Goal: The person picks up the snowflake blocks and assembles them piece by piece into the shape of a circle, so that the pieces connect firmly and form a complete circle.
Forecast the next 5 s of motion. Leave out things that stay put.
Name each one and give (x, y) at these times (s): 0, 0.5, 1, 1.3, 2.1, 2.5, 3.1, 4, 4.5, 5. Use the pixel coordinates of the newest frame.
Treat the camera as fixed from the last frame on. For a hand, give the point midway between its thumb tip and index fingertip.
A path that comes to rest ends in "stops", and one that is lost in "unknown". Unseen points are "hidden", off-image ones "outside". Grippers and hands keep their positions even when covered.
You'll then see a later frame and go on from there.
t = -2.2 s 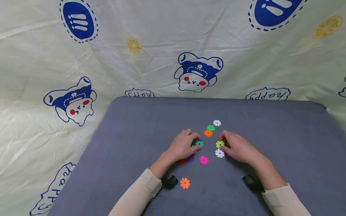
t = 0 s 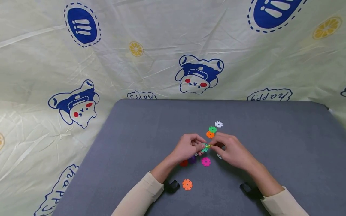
teal snowflake block: (205, 148) (203, 145) (199, 142) (199, 142) (200, 141) (201, 142) (201, 143) (202, 143) stops
pink snowflake block: (206, 162) (206, 162) (206, 162) (206, 162) (213, 145) (213, 146) (212, 145) (212, 147) (214, 147) (217, 147)
left hand: (211, 144) (209, 141) (206, 139) (206, 139) (206, 139) (207, 140) (207, 141) (207, 142) (210, 141) (211, 143)
right hand: (215, 148) (217, 146) (212, 155) (211, 161) (218, 142) (217, 143) (216, 143) (215, 144) (215, 140) (212, 146)

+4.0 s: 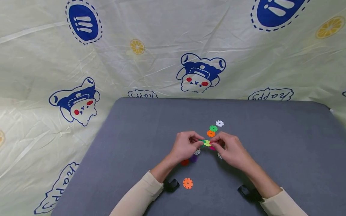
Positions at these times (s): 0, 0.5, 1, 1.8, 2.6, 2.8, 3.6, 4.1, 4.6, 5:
yellow-green snowflake block: (207, 143) (209, 142) (210, 144) (216, 143) (215, 143) (216, 142) hidden hidden (215, 143) (215, 143)
pink snowflake block: (213, 146) (216, 146) (218, 146) (223, 144) stops
white snowflake block: (197, 151) (197, 151) (197, 151) (197, 150) (198, 144) (199, 141) (202, 143) stops
left hand: (209, 141) (211, 140) (212, 142) (203, 146) (204, 142) (204, 139) (207, 143) (207, 142) (206, 142) (202, 142)

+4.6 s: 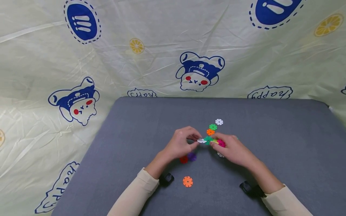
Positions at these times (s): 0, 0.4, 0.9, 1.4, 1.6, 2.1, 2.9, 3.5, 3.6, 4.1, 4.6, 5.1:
purple snowflake block: (192, 157) (192, 157) (192, 157) (191, 155) (192, 149) (194, 140) (195, 140) (195, 139) (195, 139) (197, 139) stops
left hand: (206, 141) (202, 140) (199, 152) (199, 155) (198, 147) (200, 140) (201, 140) (202, 139) (202, 138) (203, 139) stops

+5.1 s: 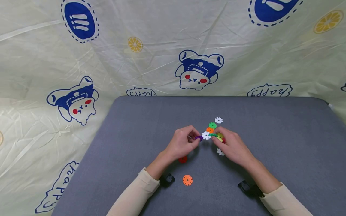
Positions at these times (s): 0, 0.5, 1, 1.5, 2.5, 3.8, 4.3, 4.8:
teal snowflake block: (213, 135) (212, 136) (212, 138) (212, 137) (209, 145) hidden (186, 137) (186, 138)
yellow-green snowflake block: (220, 137) (219, 138) (218, 139) (219, 139) (212, 142) (200, 140) (189, 133) (189, 134)
pink snowflake block: (224, 140) (223, 141) hidden hidden (219, 138) (204, 137) (194, 130) (194, 131)
white snowflake block: (206, 136) (205, 136) (205, 138) (206, 137) (204, 149) (194, 148) (184, 142) (184, 143)
purple snowflake block: (199, 137) (198, 138) (200, 141) (201, 139) (201, 155) (192, 154) (183, 148) (183, 150)
left hand: (205, 138) (206, 138) (206, 141) (207, 140) (214, 140) (207, 133) (196, 128) (197, 128)
right hand: (218, 137) (217, 138) (217, 140) (217, 140) (216, 137) (214, 133) (197, 158) (189, 167)

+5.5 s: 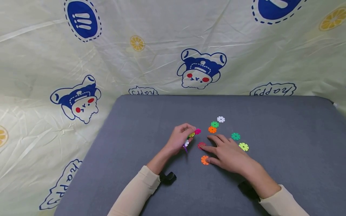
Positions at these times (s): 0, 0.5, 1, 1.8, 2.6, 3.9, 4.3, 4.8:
yellow-green snowflake block: (192, 135) (193, 137) (193, 138) (194, 138) (197, 139) (195, 137) (196, 139) (197, 141)
pink snowflake block: (197, 131) (198, 134) (199, 135) (200, 135) (204, 137) (205, 139) (205, 141) (207, 142)
white snowflake block: (187, 143) (187, 145) (187, 146) (188, 146) (192, 148) (192, 150) (193, 152) (194, 154)
purple snowflake block: (185, 149) (185, 150) (186, 151) (187, 150) (191, 153) (191, 156) (192, 158) (192, 160)
red snowflake block: (202, 146) (209, 141) stops
orange snowflake block: (205, 160) (213, 152) stops
teal snowflake block: (236, 137) hidden hidden (235, 135) (215, 136) (211, 140) (211, 142) (211, 143)
left hand: (201, 130) (203, 133) (203, 134) (204, 134) (208, 135) (209, 139) (209, 140) (210, 142)
right hand: (209, 153) (223, 135) (233, 128) (238, 133) (220, 133) (215, 137) (215, 139) (215, 141)

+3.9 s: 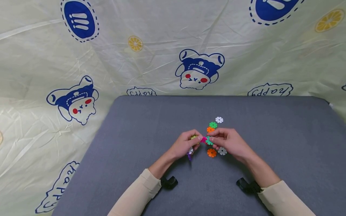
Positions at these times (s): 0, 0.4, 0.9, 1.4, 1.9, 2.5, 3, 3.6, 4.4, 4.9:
yellow-green snowflake block: (194, 138) (195, 140) (196, 141) (194, 139) (193, 142) (192, 142) (193, 143) (194, 144) (195, 145) (194, 147)
white snowflake block: (191, 151) (191, 153) (193, 155) (192, 153) (189, 152) (189, 153) (190, 153) (191, 155) (191, 156) (190, 158)
purple snowflake block: (190, 157) (190, 159) (191, 161) (193, 158) (191, 157) (192, 157) (193, 158) (194, 159) (194, 161) (194, 164)
orange snowflake block: (211, 153) (211, 153) (211, 153) (211, 153) (211, 153) (213, 152) (212, 141) (211, 139) (209, 138) (209, 139)
teal snowflake block: (209, 140) (209, 142) (210, 144) (208, 138) (203, 135) (201, 135) (202, 136) (203, 137) stops
left hand: (207, 139) (208, 140) (209, 142) (207, 138) (204, 132) (206, 132) (206, 133) stops
right hand: (213, 138) (214, 139) (214, 141) (213, 134) (215, 150) (218, 151) (217, 142) (216, 138) stops

